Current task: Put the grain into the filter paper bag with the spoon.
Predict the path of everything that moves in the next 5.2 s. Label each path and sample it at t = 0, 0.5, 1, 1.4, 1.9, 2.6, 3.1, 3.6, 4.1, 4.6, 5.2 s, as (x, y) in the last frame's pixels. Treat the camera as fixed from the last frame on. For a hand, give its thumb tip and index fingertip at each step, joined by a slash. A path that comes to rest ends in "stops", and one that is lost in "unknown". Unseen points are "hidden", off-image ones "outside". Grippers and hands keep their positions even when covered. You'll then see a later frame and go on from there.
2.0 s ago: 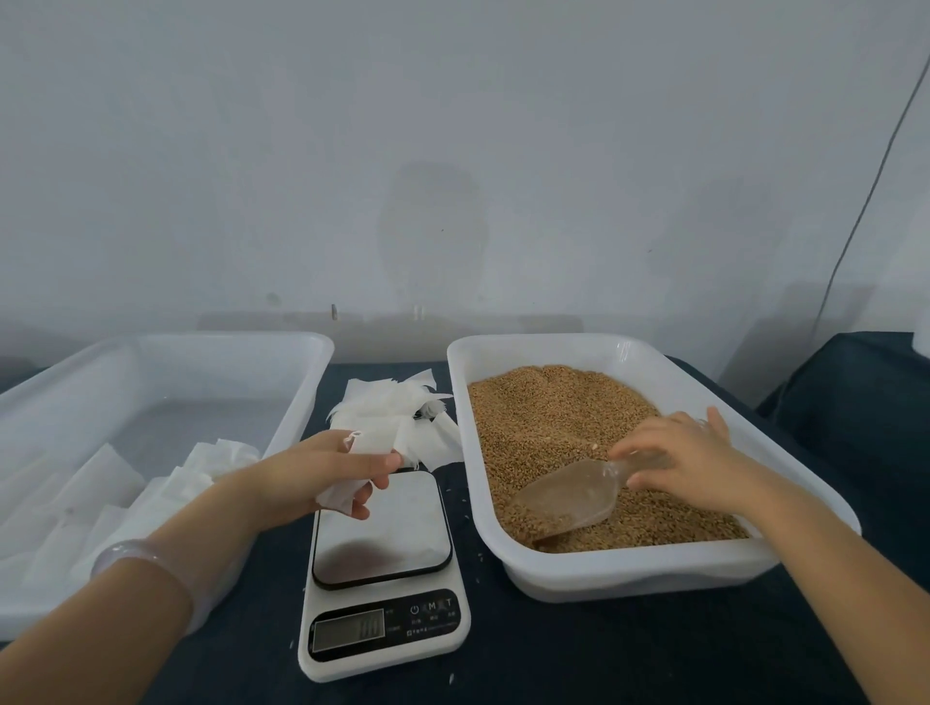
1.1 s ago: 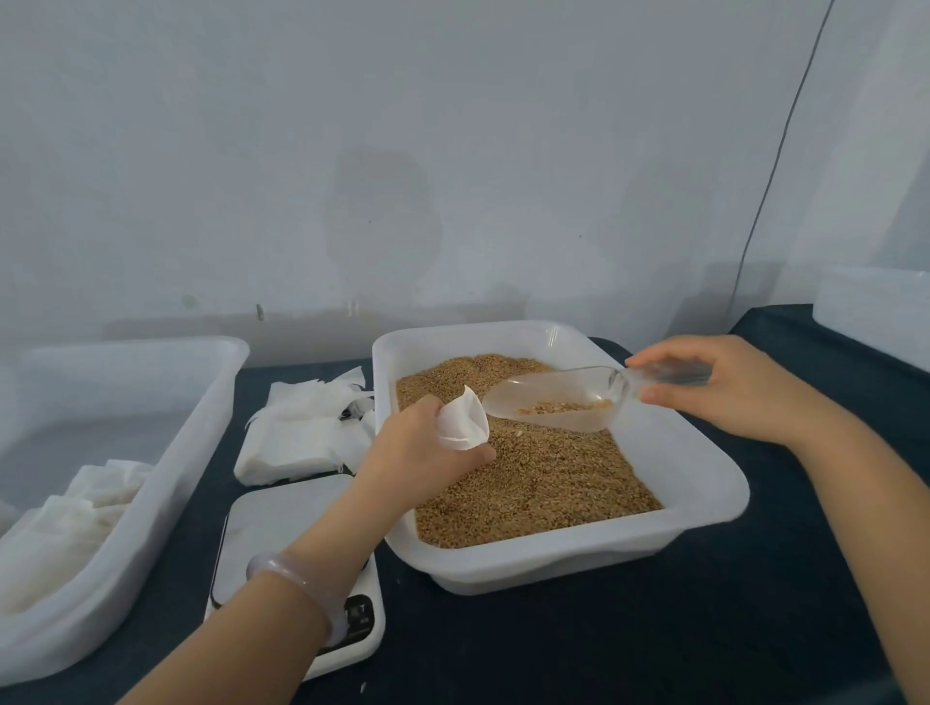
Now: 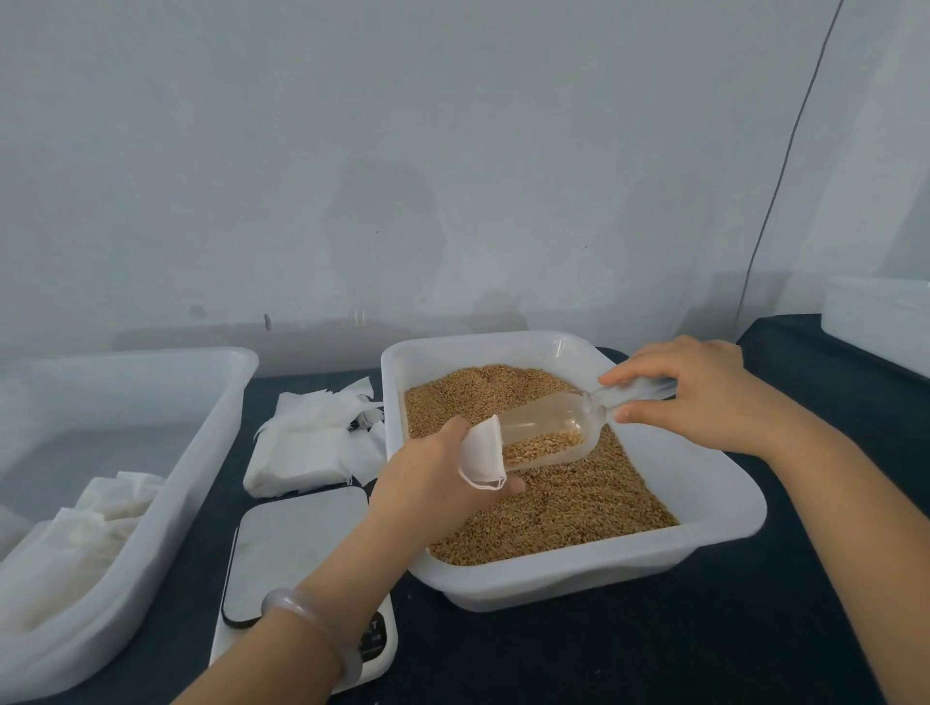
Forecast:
clear plastic scoop: (578, 420) (557, 409) (559, 402) (550, 405) (589, 467) (584, 409) (543, 382) (595, 447) (569, 477) (566, 424) (539, 385)
white filter paper bag: (478, 456) (476, 468) (472, 469) (474, 475) (471, 470) (467, 468) (467, 467) (465, 463) (463, 462) (466, 470) (458, 474)
left hand: (527, 482)/(474, 452) (526, 499)/(482, 462) (523, 491)/(484, 453) (523, 488)/(469, 470) (516, 472)/(460, 451) (513, 468)/(460, 452) (510, 465)/(463, 449) (506, 456)/(456, 446) (503, 455)/(458, 447) (501, 464)/(450, 452) (502, 466)/(458, 455)
right hand: (602, 404)/(594, 379) (575, 386)/(556, 359) (574, 381)/(556, 347) (571, 381)/(551, 348) (597, 445)/(582, 416) (617, 406)/(609, 375) (571, 366)/(555, 333) (606, 430)/(591, 402) (587, 467)/(584, 443) (589, 416)/(587, 387) (561, 363)/(545, 334)

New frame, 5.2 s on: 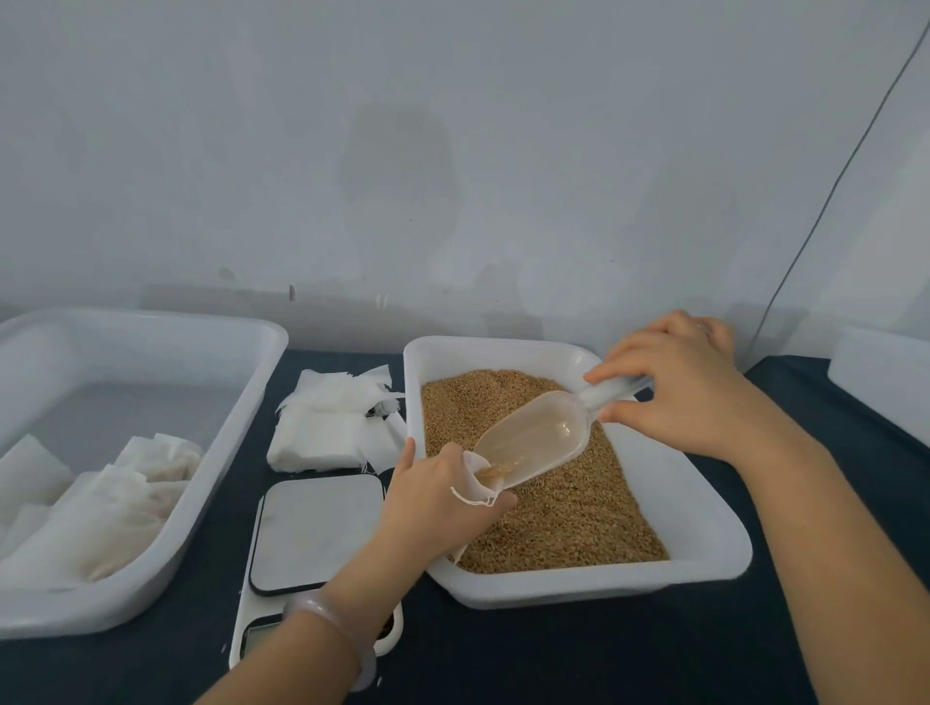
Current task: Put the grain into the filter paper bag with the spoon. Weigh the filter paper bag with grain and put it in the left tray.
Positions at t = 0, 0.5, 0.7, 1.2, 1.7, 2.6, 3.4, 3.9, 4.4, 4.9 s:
clear plastic scoop: (564, 419) (586, 464) (556, 505) (599, 443) (565, 423) (585, 460) (579, 441) (528, 510) (538, 511) (538, 511)
white filter paper bag: (474, 484) (472, 484) (468, 481) (474, 487) (477, 491) (475, 491) (476, 490) (465, 486) (446, 453) (326, 454)
left hand: (516, 484)/(475, 466) (507, 476)/(461, 476) (501, 473)/(459, 475) (507, 481)/(463, 474) (510, 488)/(465, 468) (510, 488)/(463, 477) (504, 477)/(460, 479) (498, 470)/(460, 488) (477, 417)/(433, 434) (318, 489)/(315, 478)
right hand: (588, 402)/(576, 372) (604, 441)/(593, 413) (567, 493)/(557, 464) (629, 445)/(625, 416) (598, 413)/(585, 383) (615, 457)/(613, 429) (611, 442)/(607, 410) (541, 504)/(542, 483) (415, 498)/(424, 450) (351, 464)/(339, 477)

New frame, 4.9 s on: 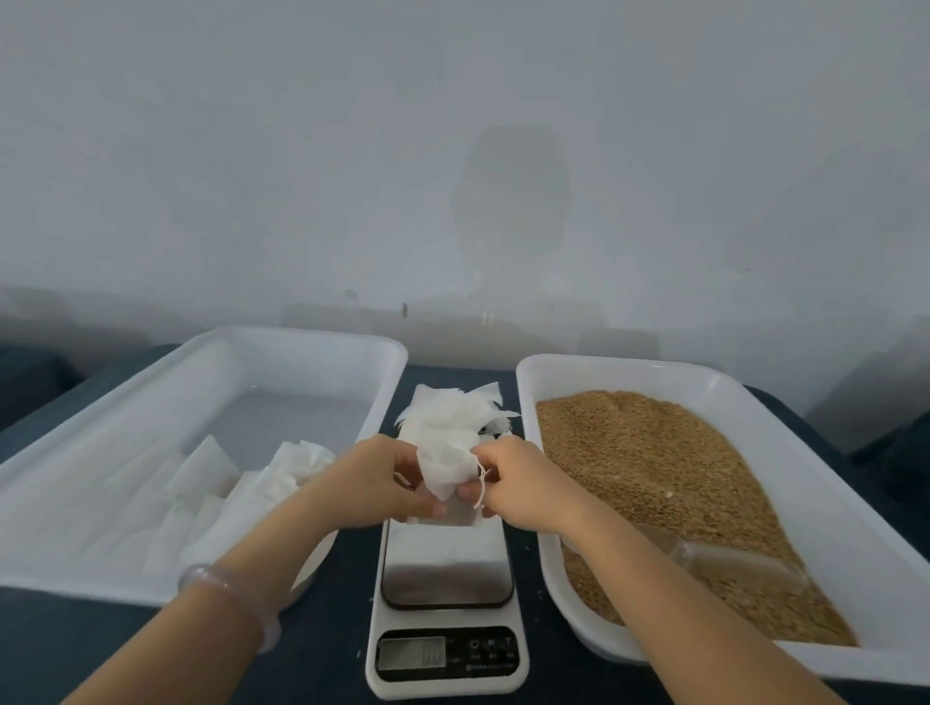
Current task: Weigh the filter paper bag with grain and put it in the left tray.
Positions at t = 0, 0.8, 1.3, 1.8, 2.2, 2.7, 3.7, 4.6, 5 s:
white filter paper bag: (449, 474) (444, 528) (442, 528) (447, 509) (447, 512) (447, 511) (451, 552) (489, 518) (501, 481)
left hand: (443, 509)/(440, 497) (426, 507)/(415, 519) (437, 513)/(415, 517) (448, 539)/(438, 496) (447, 539)/(435, 498) (439, 530)/(429, 498) (464, 553)/(423, 524) (500, 589)/(516, 547) (534, 542)/(527, 494)
right hand: (473, 486)/(462, 497) (462, 525)/(474, 532) (459, 530)/(472, 531) (437, 558)/(443, 493) (438, 558)/(454, 502) (440, 548)/(459, 508) (464, 529)/(462, 509) (517, 487)/(518, 484) (687, 589)/(668, 555)

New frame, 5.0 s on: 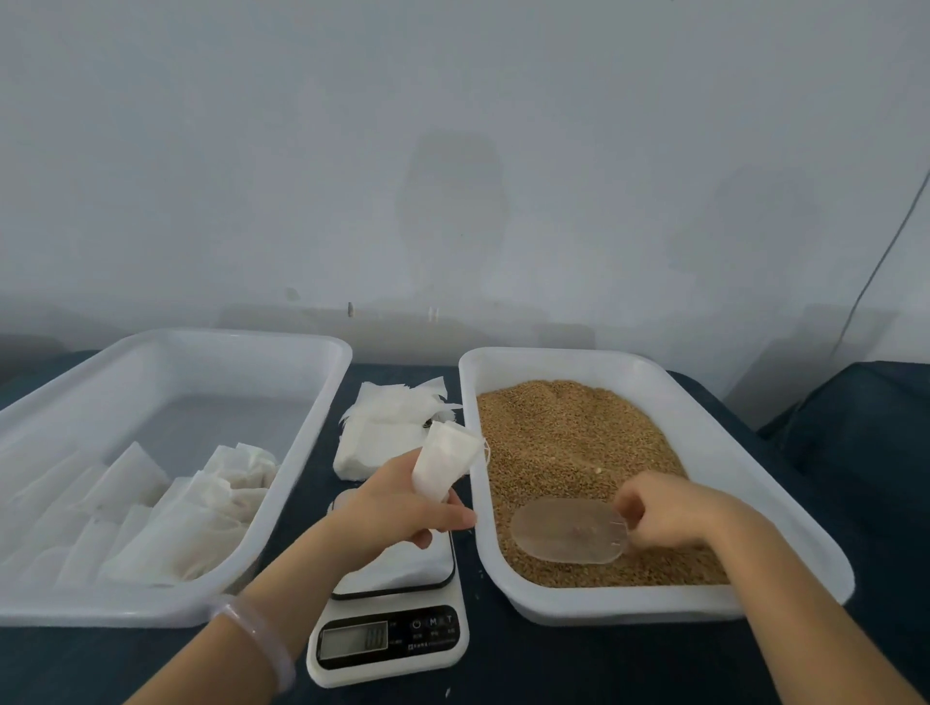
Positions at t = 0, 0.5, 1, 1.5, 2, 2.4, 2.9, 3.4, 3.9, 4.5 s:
clear plastic scoop: (603, 531) (600, 498) (609, 509) (692, 423) (675, 370) (660, 355) (594, 512) (597, 519) stops
white filter paper bag: (442, 465) (445, 462) (478, 455) (538, 434) (553, 440) (550, 438) (441, 425) (383, 472) (378, 508) (383, 520)
left hand: (473, 520)/(467, 476) (475, 511)/(463, 474) (496, 502)/(485, 463) (542, 474)/(526, 431) (563, 482)/(541, 444) (559, 483)/(540, 445) (474, 433)/(476, 431) (423, 491)/(429, 475) (370, 502)/(350, 515) (374, 497)/(371, 503)
right hand: (616, 554)/(600, 526) (608, 501)/(588, 472) (620, 506)/(598, 479) (716, 421)/(695, 399) (687, 348)/(661, 329) (677, 335)/(652, 315) (614, 521)/(595, 495) (384, 475)/(414, 469) (392, 504)/(413, 509) (396, 512)/(423, 515)

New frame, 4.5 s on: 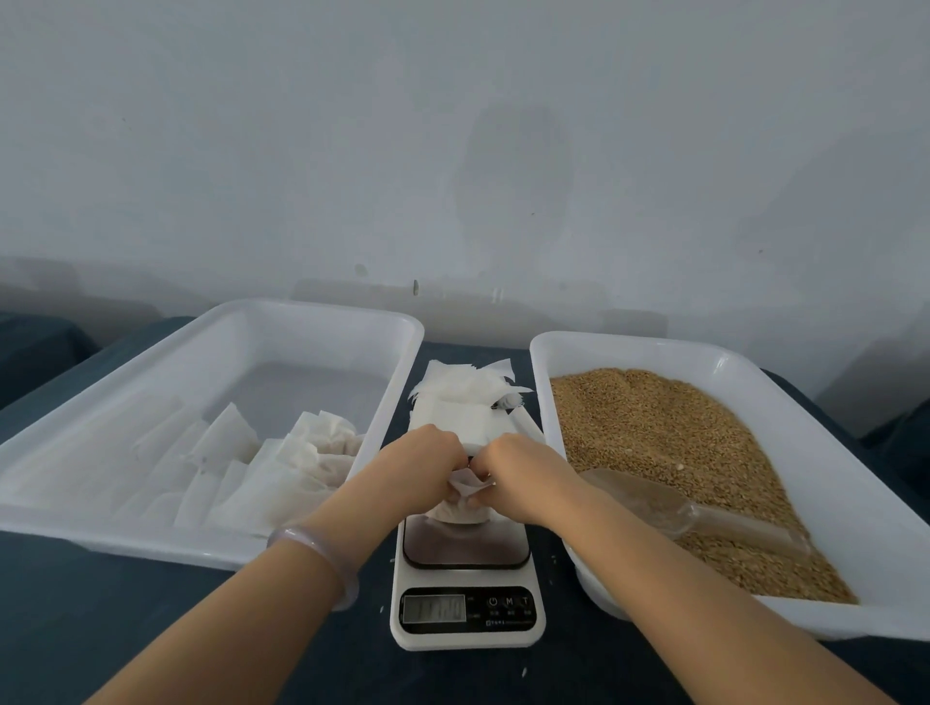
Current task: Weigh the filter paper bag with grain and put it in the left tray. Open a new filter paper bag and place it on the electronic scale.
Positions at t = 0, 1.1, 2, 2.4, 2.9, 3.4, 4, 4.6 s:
white filter paper bag: (464, 496) (462, 483) (460, 484) (436, 453) (260, 413) (229, 437) (220, 438) (220, 438)
left hand: (448, 473)/(444, 478) (447, 465)/(458, 453) (455, 461)/(450, 460) (446, 445)/(436, 433) (263, 400)/(254, 404) (211, 438)/(215, 440) (345, 379)/(344, 374) (453, 428)/(444, 404)
right hand: (469, 490)/(499, 495) (453, 493)/(457, 434) (466, 479)/(465, 466) (426, 425)/(425, 434) (263, 392)/(246, 384) (239, 440)/(248, 455) (433, 377)/(427, 387) (481, 395)/(480, 406)

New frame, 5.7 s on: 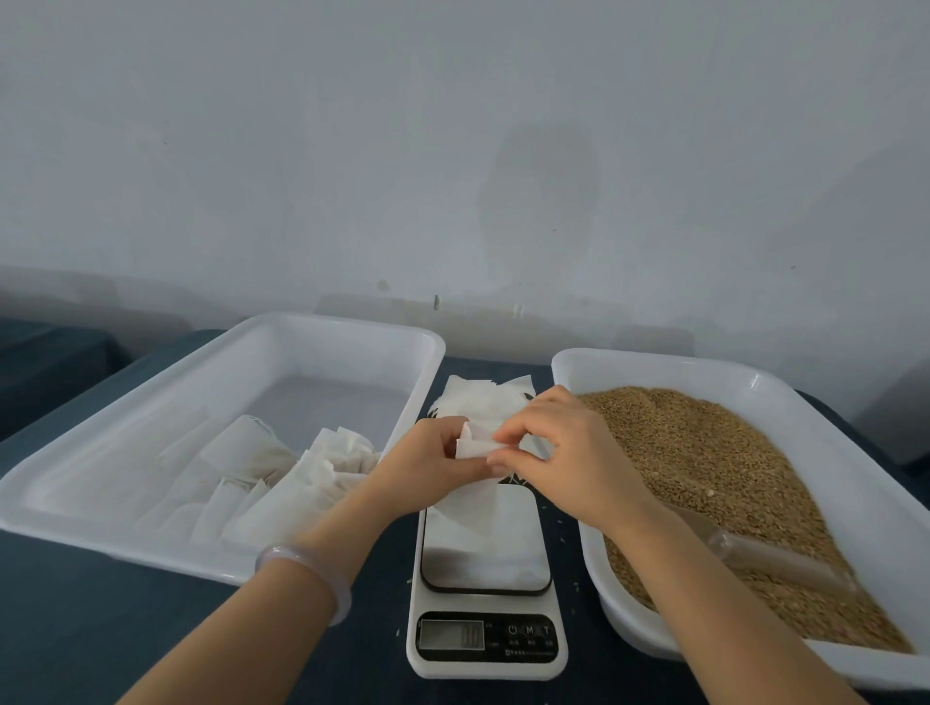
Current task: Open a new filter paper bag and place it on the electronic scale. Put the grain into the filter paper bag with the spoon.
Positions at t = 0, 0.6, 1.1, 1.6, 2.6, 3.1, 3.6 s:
white filter paper bag: (472, 480) (487, 471) (502, 496) (499, 540) (529, 548) (526, 526) (607, 466)
left hand: (507, 464)/(475, 462) (511, 499)/(480, 474) (509, 466)/(501, 464) (530, 578)/(563, 549) (478, 616)/(530, 587) (536, 590)/(560, 552) (624, 504)/(620, 465)
right hand: (488, 458)/(495, 449) (507, 462)/(532, 476) (525, 469)/(564, 498) (533, 530)/(543, 565) (567, 555)/(531, 513) (647, 503)/(625, 479) (714, 550)/(712, 527)

